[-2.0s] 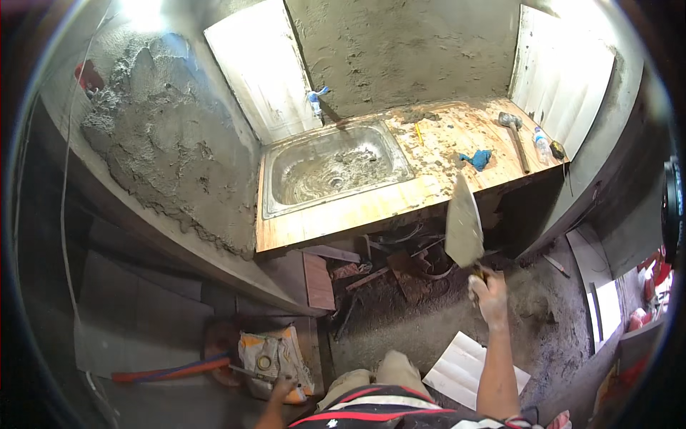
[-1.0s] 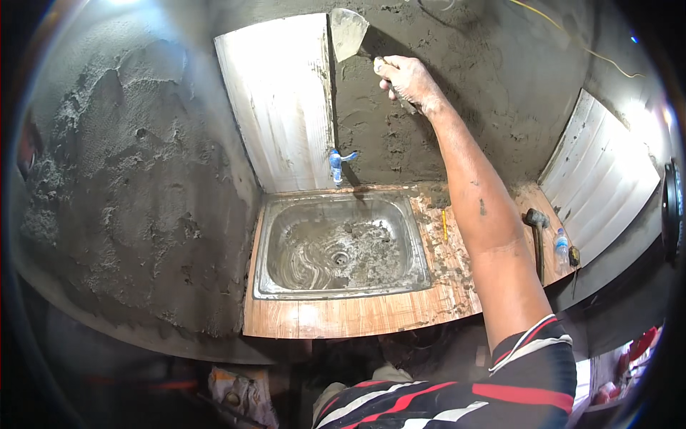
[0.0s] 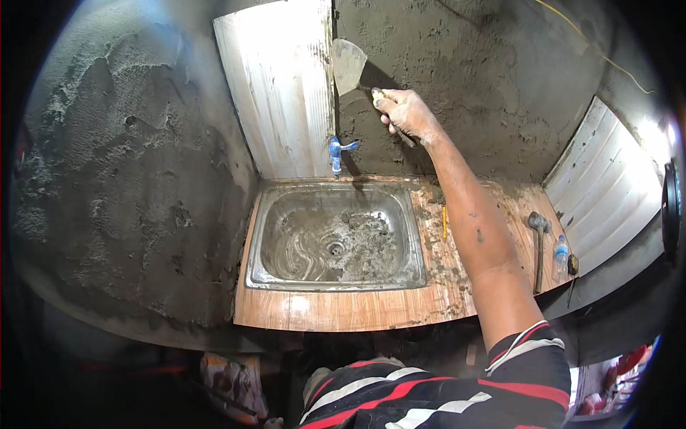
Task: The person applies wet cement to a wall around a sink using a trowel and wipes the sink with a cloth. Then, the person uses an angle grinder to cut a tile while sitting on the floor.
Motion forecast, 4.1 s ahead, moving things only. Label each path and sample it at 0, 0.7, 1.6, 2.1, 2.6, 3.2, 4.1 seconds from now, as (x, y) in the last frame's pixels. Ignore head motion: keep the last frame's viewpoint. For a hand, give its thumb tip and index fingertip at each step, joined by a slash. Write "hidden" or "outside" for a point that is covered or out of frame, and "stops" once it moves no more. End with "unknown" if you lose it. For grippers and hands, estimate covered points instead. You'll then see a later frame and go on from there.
metal trowel with yellow and black handle: (355, 77) (354, 127) (368, 198) (375, 127) (358, 44) (348, 56) (358, 125)
right hand: (376, 100)/(372, 103) (377, 144)/(377, 150) (387, 218)/(392, 215) (393, 156)/(399, 169) (378, 70)/(389, 76) (368, 78)/(378, 78) (381, 146)/(385, 149)

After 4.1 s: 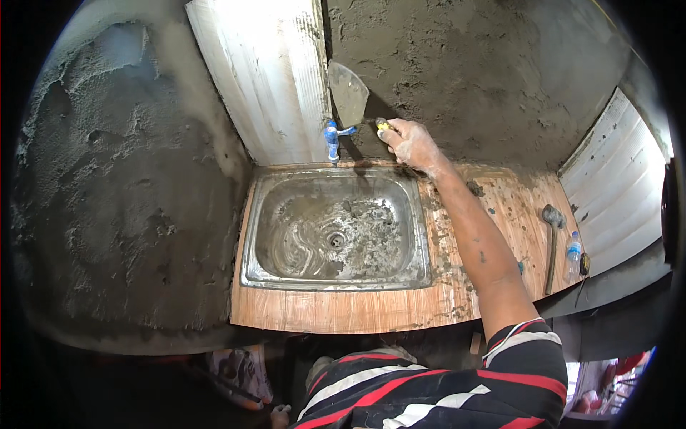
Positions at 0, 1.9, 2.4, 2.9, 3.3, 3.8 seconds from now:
metal trowel with yellow and black handle: (355, 107) (348, 179) (351, 190) (405, 171) (376, 121) (364, 123)
right hand: (382, 132)/(387, 135) (360, 200)/(367, 198) (358, 211)/(364, 213) (421, 193)/(425, 189) (415, 122)/(416, 114) (413, 108)/(405, 104)

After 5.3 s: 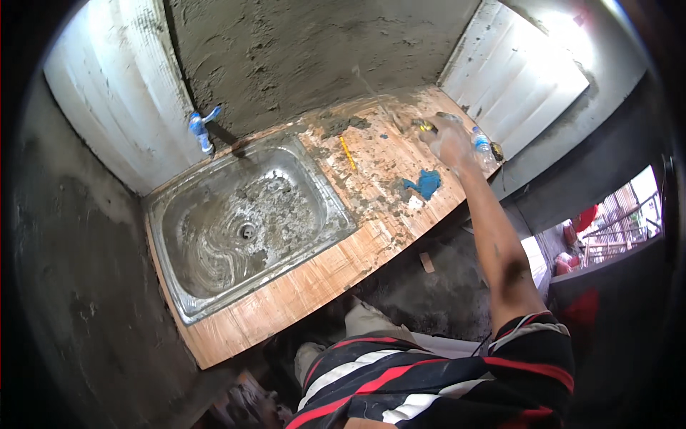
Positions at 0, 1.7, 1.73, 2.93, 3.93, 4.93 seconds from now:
metal trowel with yellow and black handle: (407, 122) (383, 128) stops
blue cloth: (424, 184) (299, 181) (293, 180) (205, 107) (193, 22) (267, 85)
left hand: (277, 393)/(274, 392) (322, 194)/(288, 164) (305, 190)/(271, 163) (244, 362)/(228, 353) (240, 362)/(229, 353) (252, 375)/(244, 368)
right hand: (422, 132)/(427, 121) (308, 179)/(301, 168) (297, 179)/(288, 166) (195, 88)/(198, 87) outside/(182, 4) (258, 64)/(258, 66)

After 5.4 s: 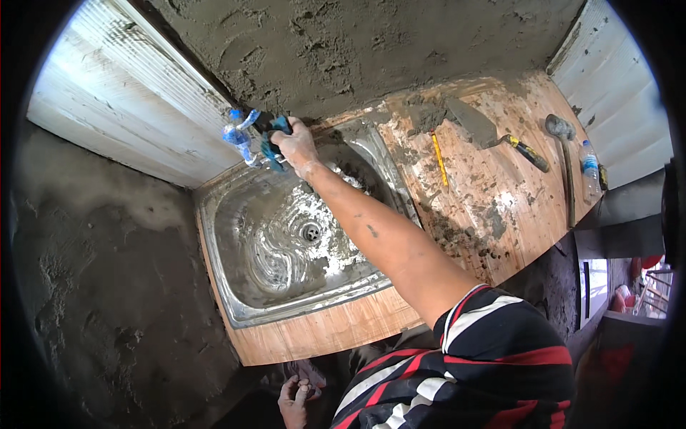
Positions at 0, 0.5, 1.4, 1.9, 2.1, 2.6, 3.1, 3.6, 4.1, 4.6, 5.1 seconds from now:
blue cloth: (274, 145) (259, 136) (262, 140) (273, 139) (272, 140) (320, 176) (302, 161) (271, 158) (286, 154) (319, 155) (423, 178)
left hand: (305, 386)/(300, 378) (316, 386)/(308, 379) (312, 383)/(305, 376) (312, 376)/(306, 369) (310, 376)/(309, 370) (310, 376)/(306, 369) (316, 373)/(317, 372) (311, 387)/(307, 382) (302, 388)/(297, 382) (302, 381)/(299, 375) (305, 364)/(302, 358)
right hand: (273, 134)/(275, 127) (260, 119)/(259, 114) (258, 135)/(262, 126) (272, 146)/(275, 140) (274, 148)/(279, 144) (305, 165)/(312, 162) (289, 149)/(293, 150) (267, 141)/(272, 139) (288, 136)/(292, 135) (301, 136)/(310, 143) (412, 146)/(410, 144)

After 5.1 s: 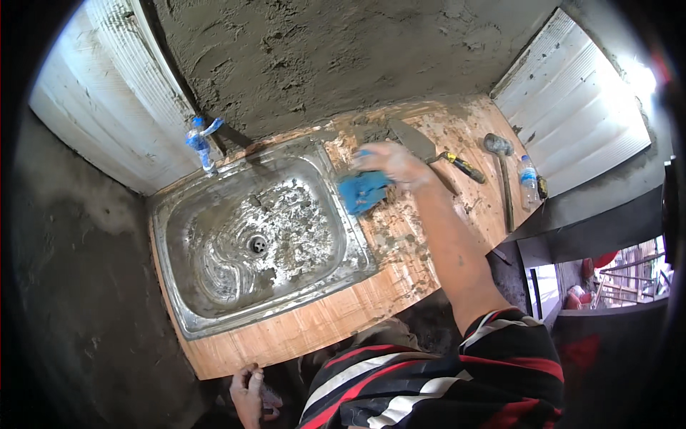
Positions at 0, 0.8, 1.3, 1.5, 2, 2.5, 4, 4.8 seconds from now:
blue cloth: (363, 190) (450, 198) (450, 198) (450, 198) (450, 198) (450, 198) hidden hidden
left hand: (258, 374)/(254, 369) (245, 322)/(241, 317) (131, 25)/(123, 38) (121, 19)/(114, 34) (118, 187)/(112, 179) (315, 285)/(314, 268) outside outside
right hand: (354, 161)/(353, 160) (473, 187)/(471, 183) (499, 206)/(498, 208) (500, 211)/(497, 214) (493, 218)/(492, 213) (430, 257)/(403, 220) outside outside

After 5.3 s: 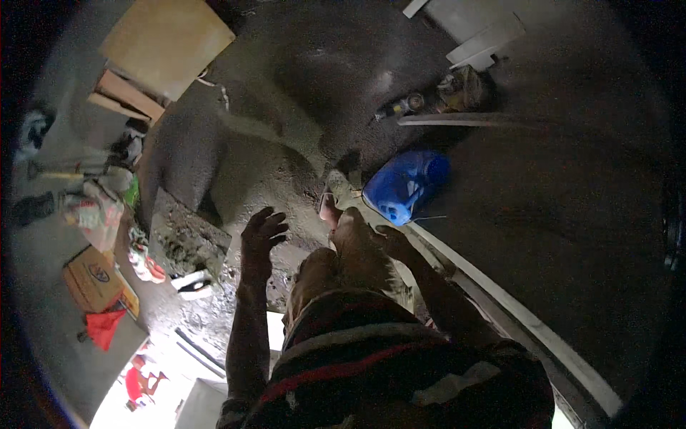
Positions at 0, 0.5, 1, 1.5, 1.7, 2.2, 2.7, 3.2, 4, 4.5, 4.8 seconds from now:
angle grinder: (401, 105) (401, 105) (401, 105) (406, 107) (392, 104) (363, 131) (323, 284) (330, 350) (353, 350) (356, 363) (338, 361)
left hand: (267, 222)/(271, 208) (331, 123)/(333, 130) (339, 127)/(339, 126) (341, 113)/(340, 114) (336, 114)/(337, 114) (351, 135)/(360, 138) (327, 283)/(329, 280) (344, 355)/(337, 350) (370, 358)/(356, 357) (368, 374)/(358, 367) (337, 369)/(336, 363)
right hand: (372, 234)/(374, 229) (388, 173)/(386, 172) (391, 110)/(394, 112) (388, 100)/(393, 104) (375, 101)/(380, 106) (327, 126)/(346, 134) (311, 267)/(316, 262) (331, 356)/(334, 347) (362, 354)/(360, 347) (360, 358)/(357, 356) (339, 357)/(337, 353)

